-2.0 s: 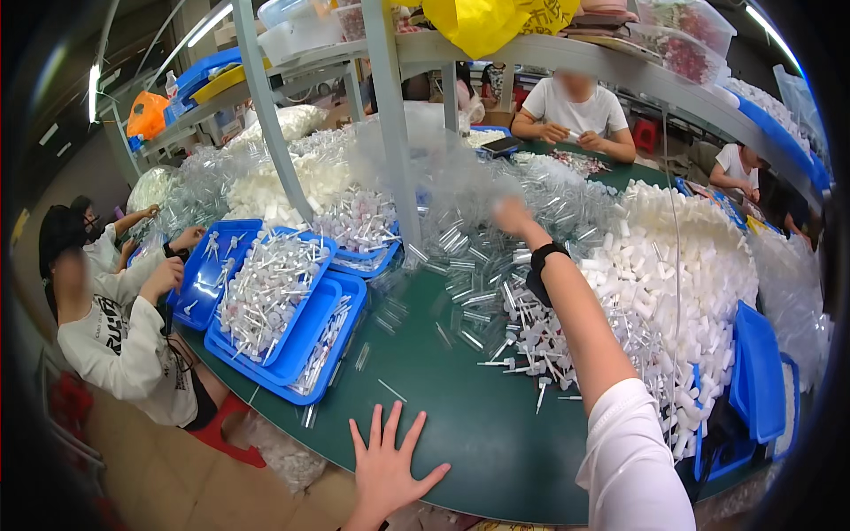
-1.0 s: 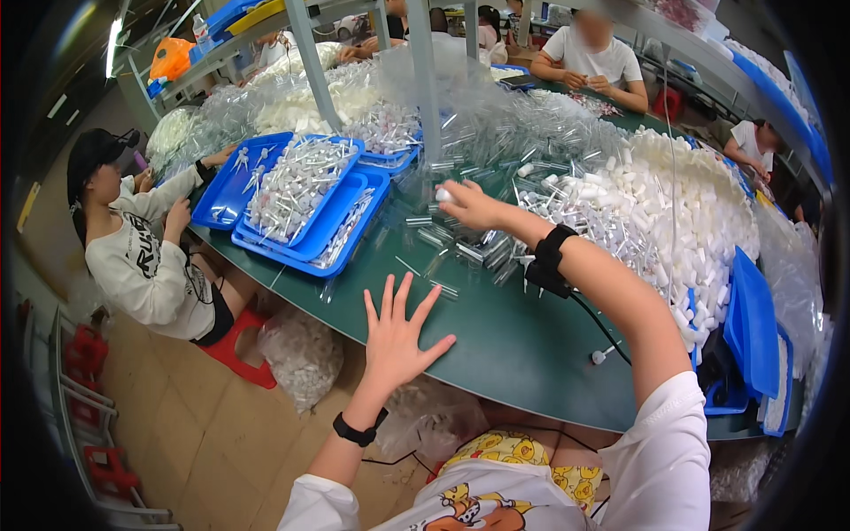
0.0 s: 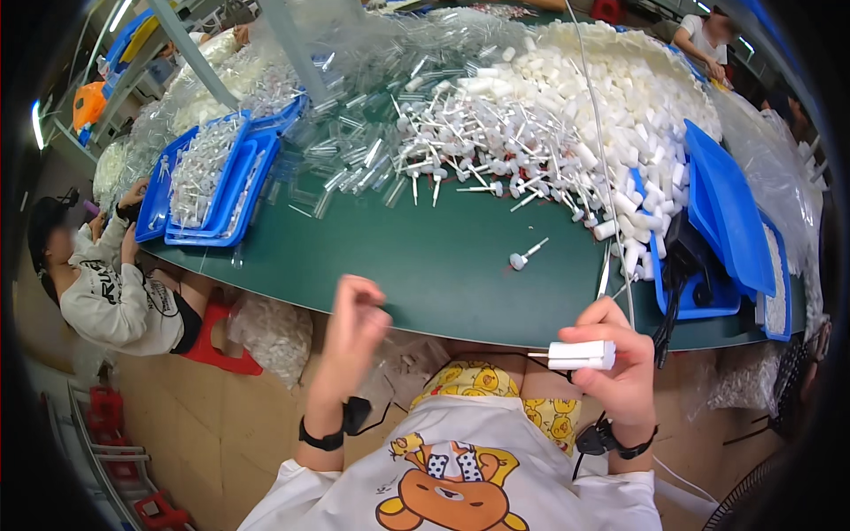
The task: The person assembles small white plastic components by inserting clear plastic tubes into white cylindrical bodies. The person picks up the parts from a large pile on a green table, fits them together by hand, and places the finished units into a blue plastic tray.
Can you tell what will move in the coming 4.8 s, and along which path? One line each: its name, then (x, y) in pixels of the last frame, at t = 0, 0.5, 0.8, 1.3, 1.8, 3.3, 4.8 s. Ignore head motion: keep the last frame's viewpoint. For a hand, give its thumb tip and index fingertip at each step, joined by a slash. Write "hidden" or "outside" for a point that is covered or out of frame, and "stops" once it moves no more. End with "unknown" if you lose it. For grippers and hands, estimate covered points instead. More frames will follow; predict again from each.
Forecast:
white cylindrical body with stem insert: (580, 354) (560, 399) (548, 395) (540, 387) (519, 392) (490, 360) (478, 365)
clear plastic tube: (409, 295) (494, 401) (503, 394) (495, 400) (487, 408) hidden hidden
left hand: (381, 308)/(378, 300) (508, 413)/(520, 378) (511, 408)/(525, 370) (516, 408)/(521, 379) (513, 411)/(520, 386) (490, 365)/(501, 372) (492, 359)/(483, 379)
right hand: (563, 379)/(564, 334) (540, 412)/(554, 382) (537, 403)/(545, 379) (546, 397)/(546, 372) (524, 391)/(521, 377) (468, 368)/(473, 367) (463, 376)/(465, 364)

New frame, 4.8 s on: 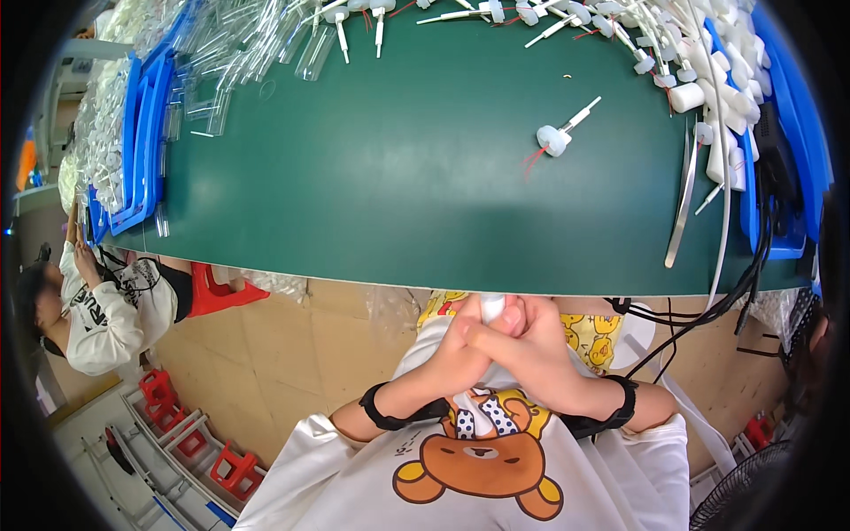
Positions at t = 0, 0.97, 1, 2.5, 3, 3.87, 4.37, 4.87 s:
white cylindrical body with stem insert: (493, 307) (444, 351) (439, 356) hidden hidden hidden hidden hidden
white stem insert with red wire: (555, 138) (555, 138) (555, 138) (503, 120) hidden hidden hidden hidden
left hand: (514, 300)/(502, 323) (436, 335)/(476, 348) (424, 343)/(466, 357) (493, 273)/(504, 261) (484, 218)/(488, 211) (497, 212)/(492, 206) (394, 184)/(421, 190) (219, 339)/(237, 338)
right hand: (472, 330)/(474, 307) (473, 371)/(472, 332) (477, 378)/(475, 339) (513, 130)/(500, 97) outside outside outside outside

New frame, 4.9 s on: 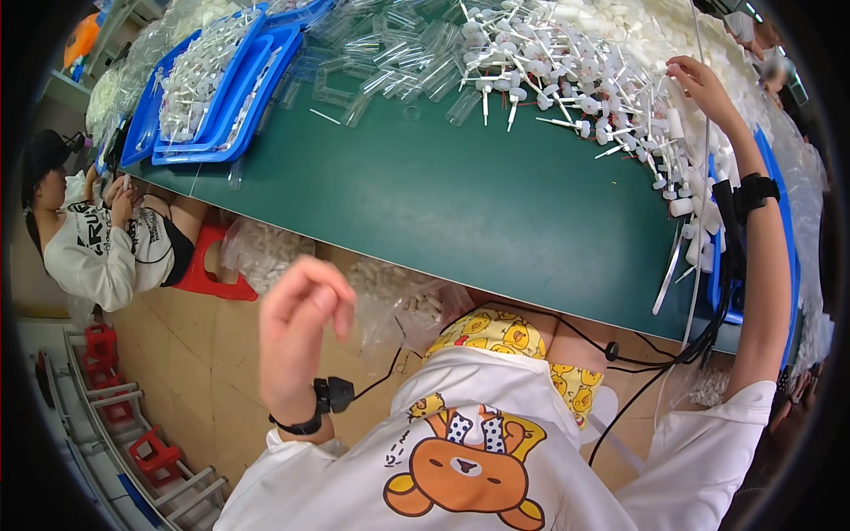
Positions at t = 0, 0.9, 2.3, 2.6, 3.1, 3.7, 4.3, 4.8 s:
white stem insert with red wire: hidden (621, 353) (559, 395) (559, 390) (571, 376) (586, 364) (573, 363) (585, 356)
white cylindrical body: hidden (588, 330) (556, 369) (553, 367) (567, 371) (577, 371) (560, 374) (579, 367)
left hand: (332, 288)/(350, 292) (563, 354)/(553, 293) (545, 384)/(560, 351) (543, 379)/(559, 346) (556, 385)/(577, 347) (570, 391)/(581, 335) (558, 395)/(558, 362) (556, 383)/(565, 359)
right hand: (672, 64)/(667, 64) (606, 372)/(609, 328) (563, 406)/(563, 383) (562, 404)/(563, 380) (570, 390)/(579, 365) (587, 382)/(588, 350) (574, 382)/(575, 351) (564, 388)/(569, 350)

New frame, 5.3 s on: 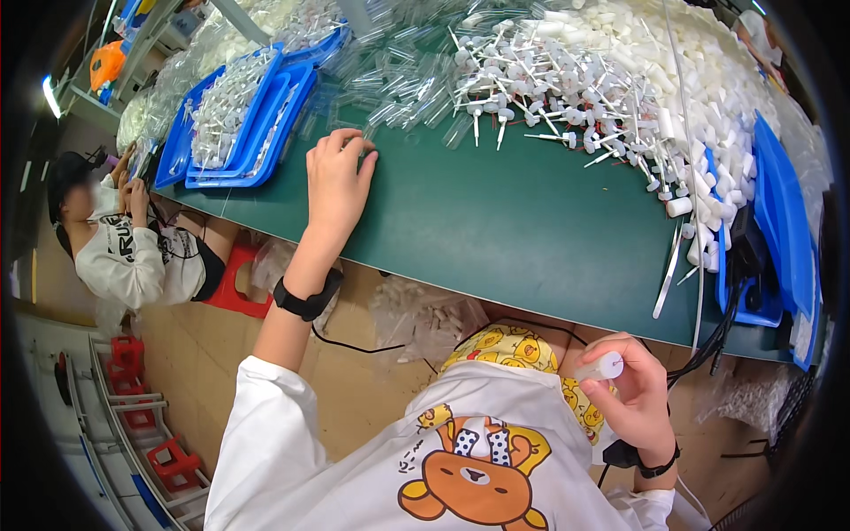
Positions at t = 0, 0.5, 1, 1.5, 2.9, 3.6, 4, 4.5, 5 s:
white stem insert with red wire: (611, 364) (658, 367) (642, 398) (620, 381) (613, 349) (604, 353) (600, 362) (608, 373) (602, 381)
white cylindrical body: (592, 370) (631, 361) (613, 390) (594, 378) (589, 361) (579, 367) (579, 372) (576, 377) (569, 385)
clear plastic tube: (368, 137) (454, 230) (579, 383) (558, 374) (563, 373) hidden hidden hidden hidden
left hand: (365, 154)/(367, 137) (494, 298)/(521, 291) (569, 410)/(585, 372) (562, 397)/(568, 357) (558, 369)/(559, 398) (553, 380)/(562, 392) (561, 384)/(583, 363) (581, 398)/(584, 351) (570, 406)/(584, 367)
right hand: (584, 387)/(587, 359) (611, 381)/(634, 346) (598, 403)/(624, 374) (577, 390)/(589, 365) (575, 379)/(582, 351) (585, 373)/(583, 344) (582, 388)/(575, 357) (596, 384)/(591, 362) (594, 390)/(580, 364)

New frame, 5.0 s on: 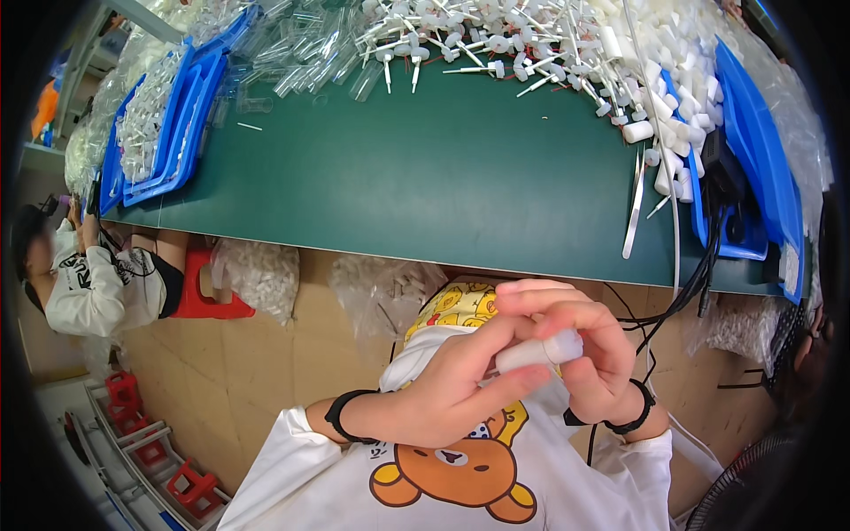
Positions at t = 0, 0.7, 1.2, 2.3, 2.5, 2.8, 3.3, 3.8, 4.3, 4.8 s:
white stem insert with red wire: (567, 345) (515, 306) (514, 286) (495, 289) (496, 284) (494, 280) (492, 282) (494, 280) (485, 296) (494, 285)
white cylindrical body: (526, 354) (504, 317) (507, 298) (491, 303) (490, 297) (492, 292) (487, 293) (489, 292) (477, 311) (491, 295)
left hand: (534, 378)/(545, 327) (508, 320)/(523, 321) (514, 297)/(527, 299) (494, 301)/(510, 308) (495, 299)/(509, 310) (501, 293)/(510, 309) (502, 293)/(499, 318) (498, 296)/(512, 295) (496, 317)/(498, 308) (507, 296)/(506, 307)
right hand: (557, 361)/(534, 330) (507, 332)/(496, 293) (480, 304)/(487, 289) (478, 323)/(480, 307) (471, 315)/(474, 304) (475, 309)/(479, 293) (462, 305)/(469, 293) (458, 311)/(473, 287) (462, 323)/(462, 307) (478, 301)/(472, 294)

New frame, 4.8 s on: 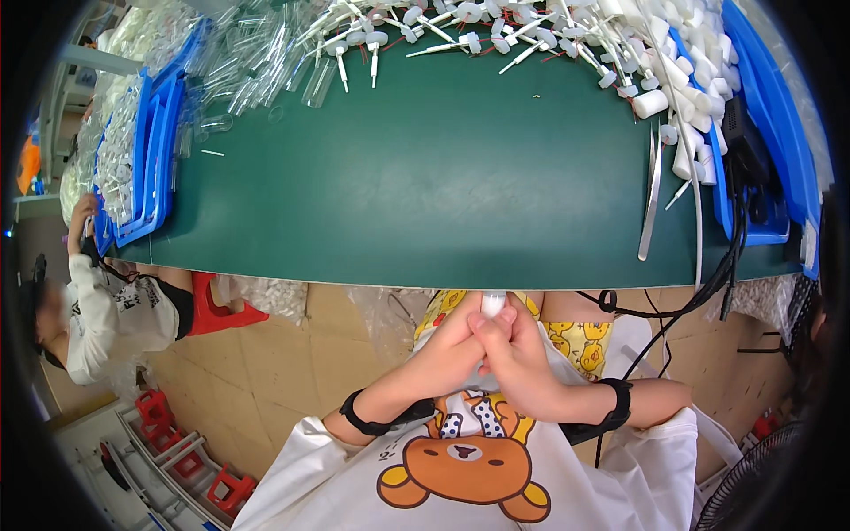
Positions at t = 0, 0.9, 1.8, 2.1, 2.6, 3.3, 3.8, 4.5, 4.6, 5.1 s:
white stem insert with red wire: (494, 295) (496, 288) (483, 337) hidden hidden hidden hidden hidden hidden hidden
white cylindrical body: (491, 307) (497, 296) (470, 362) (392, 320) hidden hidden hidden hidden hidden hidden
white stem insert with red wire: hidden hidden hidden hidden hidden hidden hidden (516, 78) (491, 160) (490, 192)
left hand: (508, 309)/(509, 317) (511, 292)/(515, 303) (469, 326)/(486, 365) (405, 320)/(401, 324) (406, 321)/(404, 313) (518, 216)/(525, 200) (492, 215)/(504, 214) (515, 202)/(509, 141) (505, 177)/(520, 138) (501, 168)/(538, 162)
right hand: (476, 316)/(472, 302) (484, 308)/(489, 303) (488, 329)/(481, 354) (500, 332)/(485, 335) (508, 349)/(504, 344) (539, 56)/(537, 48) (621, 19)/(624, 14) (539, 110)/(555, 101) (498, 181)/(509, 157) unknown

